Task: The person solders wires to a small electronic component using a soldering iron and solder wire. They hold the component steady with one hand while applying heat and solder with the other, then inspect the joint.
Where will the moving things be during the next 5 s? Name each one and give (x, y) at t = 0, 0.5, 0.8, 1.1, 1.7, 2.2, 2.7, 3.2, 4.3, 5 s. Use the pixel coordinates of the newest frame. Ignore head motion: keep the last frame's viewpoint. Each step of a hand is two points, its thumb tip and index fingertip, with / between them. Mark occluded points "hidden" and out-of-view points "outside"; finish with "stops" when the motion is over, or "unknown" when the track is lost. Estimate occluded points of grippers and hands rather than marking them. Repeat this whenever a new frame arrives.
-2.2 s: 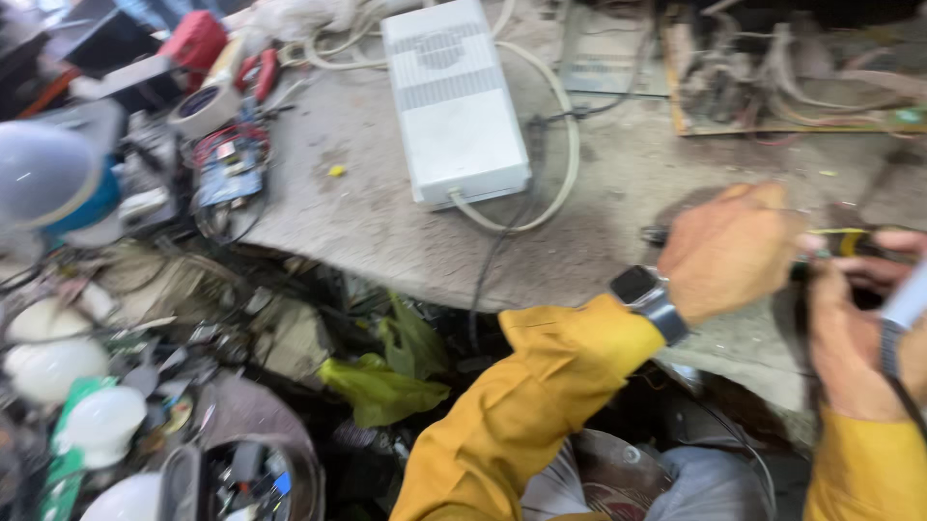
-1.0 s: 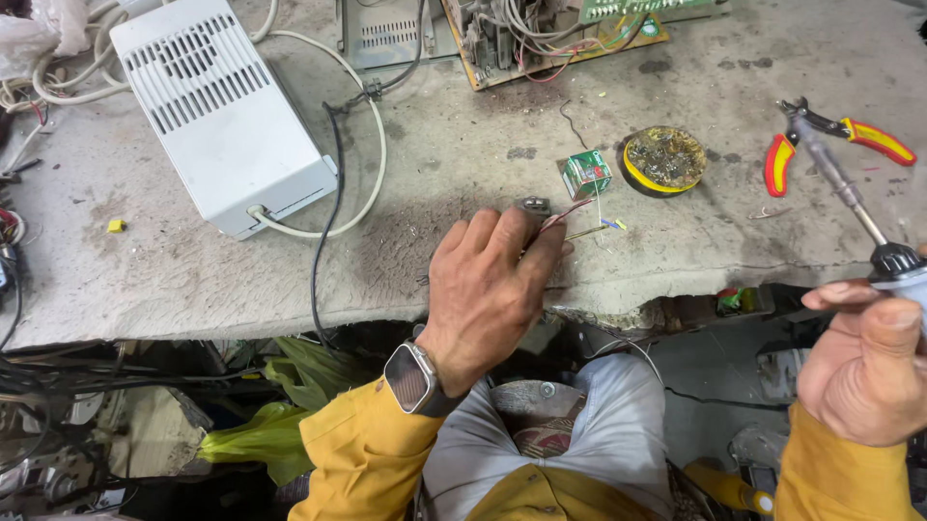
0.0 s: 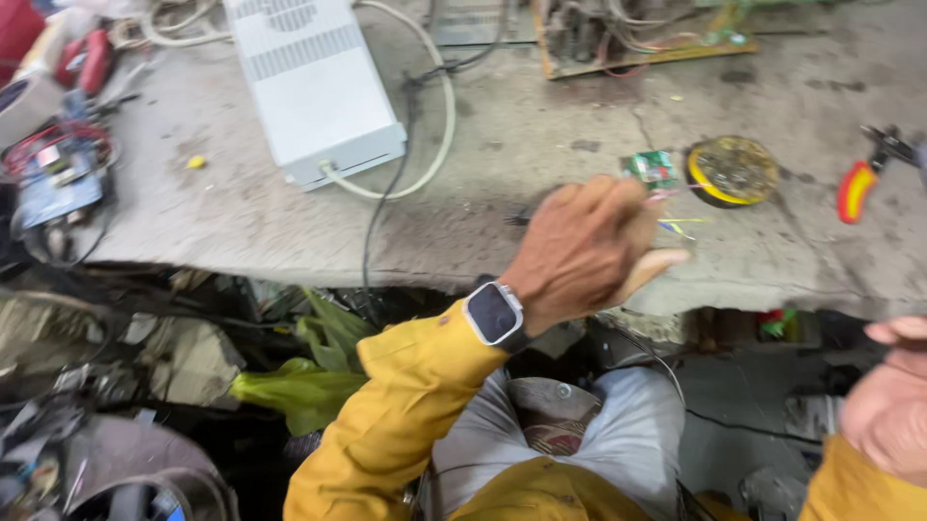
soldering iron with light blue handle: (916, 308) (893, 308) (860, 324) (849, 321) (851, 322) (847, 322) (847, 319) (842, 320) (831, 308) (836, 310)
red and yellow wires with black connector: (659, 211) (641, 251) (640, 251) (641, 250) (648, 249) (645, 249) stops
left hand: (668, 259)/(647, 210) (618, 281)/(639, 251) (618, 278)/(640, 251) (619, 277)/(639, 248) (621, 283)/(641, 250) (622, 280)/(639, 251) (621, 278)/(639, 249) (622, 277)/(638, 252) (625, 271)/(632, 249) (632, 263)/(635, 252)

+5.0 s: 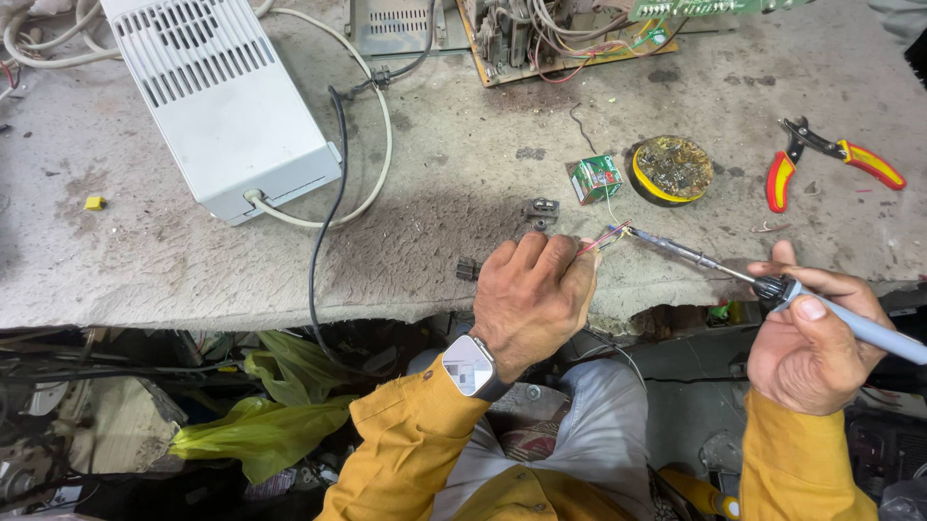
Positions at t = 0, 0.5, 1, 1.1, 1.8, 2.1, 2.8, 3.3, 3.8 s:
soldering iron with light blue handle: (771, 289) (767, 287) (768, 284) (768, 284) (764, 285) (763, 283) (757, 280) (783, 301) (728, 336)
red and yellow wires with black connector: (591, 247) (592, 245) (594, 239) (594, 239) (590, 241) (591, 238) (585, 237) (564, 228) (525, 209)
left hand: (586, 265)/(588, 255) (586, 270)/(590, 254) (591, 259)/(592, 250) (592, 259)/(591, 249) (592, 260)/(587, 252) (591, 258)/(588, 251) (589, 257)/(585, 246) (580, 256)/(578, 243) (539, 233)/(546, 226)
right hand: (805, 303)/(798, 289) (803, 300)/(798, 285) (802, 295)/(797, 278) (801, 295)/(796, 277) (796, 302)/(794, 286) (798, 296)/(795, 276) (791, 296)/(787, 278) (798, 336)/(804, 306) (711, 365)/(773, 353)

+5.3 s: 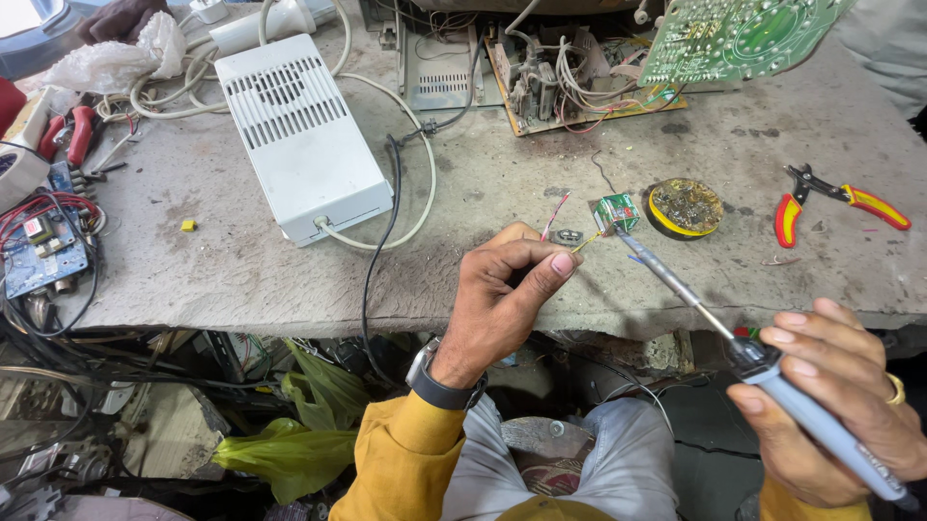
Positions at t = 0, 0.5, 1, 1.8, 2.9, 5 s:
soldering iron with light blue handle: (749, 356) (753, 315) (750, 318) (771, 317) (737, 331) hidden
red and yellow wires with black connector: (555, 242) (557, 249) (556, 249) (560, 251) (543, 245) (505, 243)
left hand: (572, 266)/(575, 259) (574, 275)/(577, 263) (575, 274)/(578, 262) (578, 277)/(579, 265) (520, 258)/(541, 277) (506, 254)/(502, 240)
right hand: (732, 379)/(792, 355) (805, 344)/(755, 328) (800, 349)/(749, 332) (820, 352)/(766, 332) (721, 363)/(779, 338) unknown

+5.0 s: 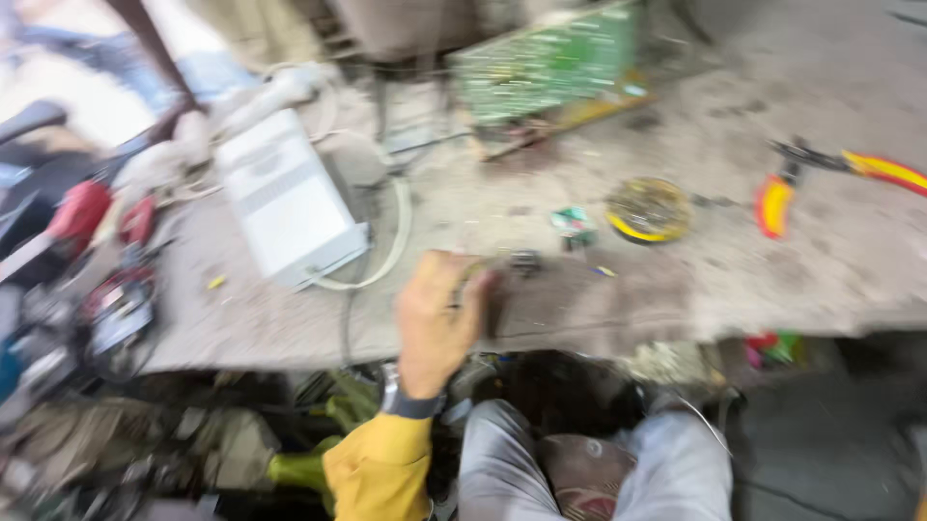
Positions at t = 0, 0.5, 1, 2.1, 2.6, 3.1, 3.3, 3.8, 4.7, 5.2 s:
red and yellow wires with black connector: (481, 266) (504, 252) (497, 246) (481, 260) (484, 262) (480, 263) (480, 264) (482, 266) (489, 263) (489, 265)
small dark component with metal terminals: (524, 262) (524, 262) (524, 262) (530, 265) (524, 264) (582, 233) (607, 218) (611, 239) (529, 252) (514, 267)
left hand: (483, 276)/(478, 263) (518, 280)/(516, 266) (514, 265)/(512, 251) (500, 272)/(492, 255) (503, 273)/(495, 258) (500, 278)/(492, 263) (501, 278)/(493, 263) (502, 278)/(494, 262) (506, 276)/(500, 263) (511, 278)/(501, 263)

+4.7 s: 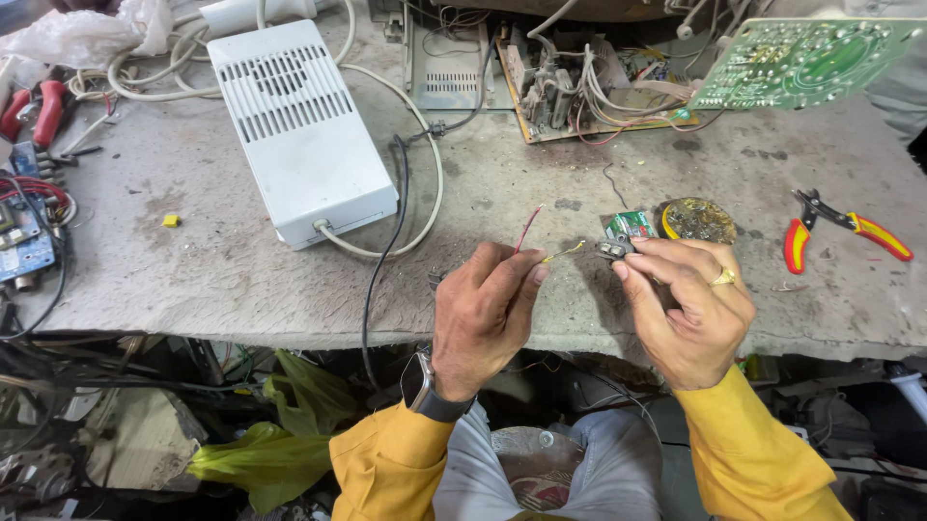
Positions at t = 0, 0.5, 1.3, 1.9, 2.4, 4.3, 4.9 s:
soldering iron with light blue handle: (901, 376) hidden hidden hidden hidden hidden (699, 303)
red and yellow wires with black connector: (527, 252) (527, 254) (525, 261) (528, 265) (534, 250) (562, 261) (559, 256)
small dark component with metal terminals: (611, 249) (570, 262) (575, 262) (576, 263) (579, 260) stops
left hand: (543, 269)/(542, 254) (548, 272)/(543, 255) (551, 280)/(542, 265) (548, 285)/(539, 279) (555, 273)/(550, 255) (586, 276)/(569, 282) (581, 277)/(565, 284)
right hand: (621, 266)/(634, 255) (573, 275)/(594, 270) (576, 279)/(606, 258) (575, 282)/(605, 259) (573, 273)/(609, 264) unknown

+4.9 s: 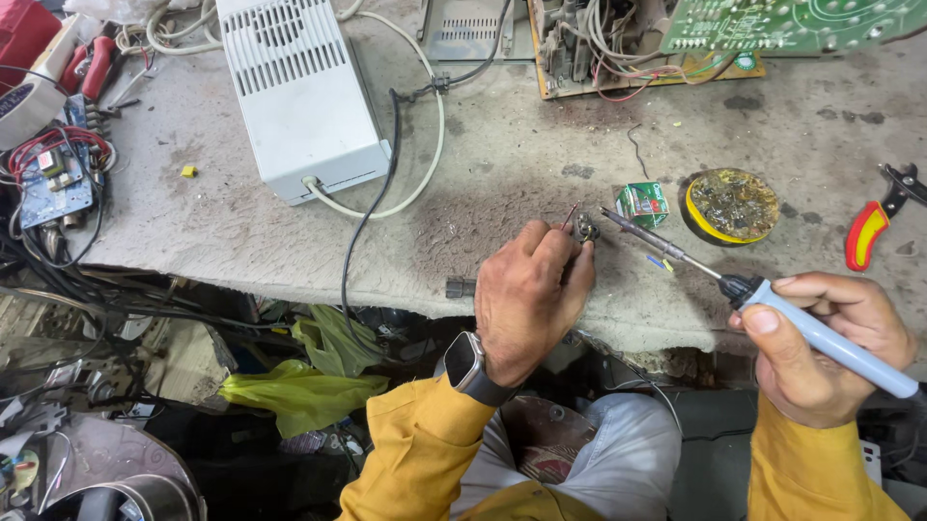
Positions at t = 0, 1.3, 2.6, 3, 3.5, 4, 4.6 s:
soldering iron with light blue handle: (740, 291) (757, 287) (763, 285) (764, 284) (767, 285) (771, 281) (776, 275)
red and yellow wires with black connector: (568, 227) (579, 220) (580, 216) (582, 214) (584, 215) stops
left hand: (591, 251)/(570, 257) (600, 259)/(582, 254) (602, 254)/(582, 252) (604, 250)/(584, 247) (607, 251)/(587, 245) stops
right hand: (767, 306)/(792, 303) (774, 320)/(799, 301) (789, 318)/(802, 300) (787, 321)/(803, 300) (791, 323)/(807, 302) (827, 316)/(816, 298) (838, 304)/(820, 290)

